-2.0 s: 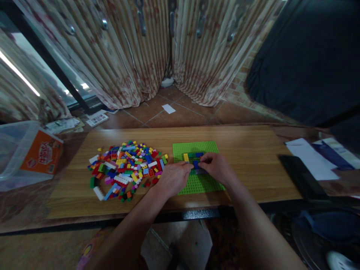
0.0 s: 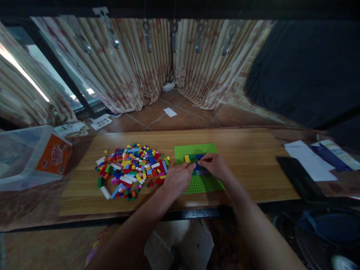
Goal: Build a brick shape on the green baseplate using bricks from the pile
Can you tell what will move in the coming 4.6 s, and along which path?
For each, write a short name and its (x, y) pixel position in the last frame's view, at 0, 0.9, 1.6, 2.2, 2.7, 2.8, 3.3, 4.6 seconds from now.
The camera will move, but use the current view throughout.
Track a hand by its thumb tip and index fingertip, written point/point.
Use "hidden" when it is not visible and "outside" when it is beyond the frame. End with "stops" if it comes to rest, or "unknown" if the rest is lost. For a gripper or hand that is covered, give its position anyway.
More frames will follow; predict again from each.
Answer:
left hand: (191, 171)/(194, 166) (192, 175)/(196, 173) (191, 173)/(195, 171) (146, 149)/(152, 147) (130, 146)/(136, 142) (129, 149)/(135, 147) (129, 157)/(139, 155) (152, 153)/(157, 152)
right hand: (198, 163)/(199, 163) (200, 169)/(199, 163) (200, 166)/(202, 163) (189, 159)/(188, 159) (165, 184)/(161, 179) (165, 182)/(161, 178) (159, 175)/(158, 171) (198, 162)/(196, 160)

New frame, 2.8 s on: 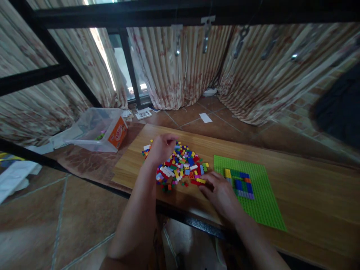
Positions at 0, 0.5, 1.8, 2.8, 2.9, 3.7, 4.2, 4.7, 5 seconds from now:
left hand: (176, 143)/(180, 142) (174, 150)/(182, 151) (197, 153)/(200, 154) (195, 154)/(198, 154) (195, 154)/(198, 154) (196, 154)/(199, 154) (196, 156)/(198, 155) (193, 155)/(196, 153) (188, 152)/(192, 151)
right hand: (201, 185)/(198, 180) (198, 176)/(196, 172) (243, 178)/(240, 175) (244, 178)/(241, 174) (245, 177)/(242, 172) (245, 177)/(242, 176) (245, 177)/(243, 177) (246, 177)/(244, 177) (247, 174)/(244, 174)

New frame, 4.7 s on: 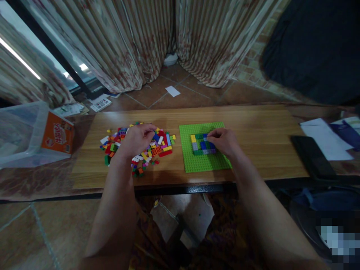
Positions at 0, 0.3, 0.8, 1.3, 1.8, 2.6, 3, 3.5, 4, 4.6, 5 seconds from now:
dark blue brick: hidden (150, 127) (152, 136) (166, 134) (184, 132) (174, 129) (164, 126) (180, 136) (203, 133) (197, 139) (200, 139)
left hand: (154, 133)/(158, 131) (148, 133)/(154, 130) (150, 140)/(159, 138) (152, 137)/(157, 137) (184, 136)/(185, 135) (173, 125)/(177, 126) (163, 122)/(168, 124) (181, 132)/(185, 128) (184, 133)/(186, 131) (191, 139)/(192, 135) (191, 141)/(195, 135)
right hand: (207, 138)/(207, 138) (208, 135)/(207, 136) (208, 133)/(206, 134) (211, 129)/(210, 130) (187, 137)/(184, 131) (185, 139)/(183, 139) (173, 148)/(171, 147) (182, 139)/(180, 134) (206, 135)/(204, 133) (200, 141)/(197, 139) (206, 134)/(204, 133)

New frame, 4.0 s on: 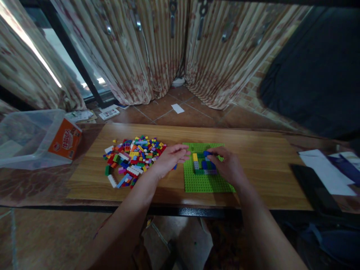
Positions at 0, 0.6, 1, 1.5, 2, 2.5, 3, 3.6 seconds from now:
dark blue brick: (206, 154) (200, 158) stops
left hand: (188, 151)/(190, 149) (194, 158)/(196, 154) (194, 160)/(198, 154) (200, 168)/(203, 161) (198, 169)/(202, 163) (199, 170)/(202, 162) (184, 151)/(188, 143) (184, 153)/(188, 147)
right hand: (209, 155)/(207, 153) (202, 160)/(199, 157) (209, 154)/(206, 153) (207, 157)/(207, 156) (206, 158)/(206, 157) (206, 158)/(205, 156) (217, 148)/(215, 149) (208, 151)/(207, 150)

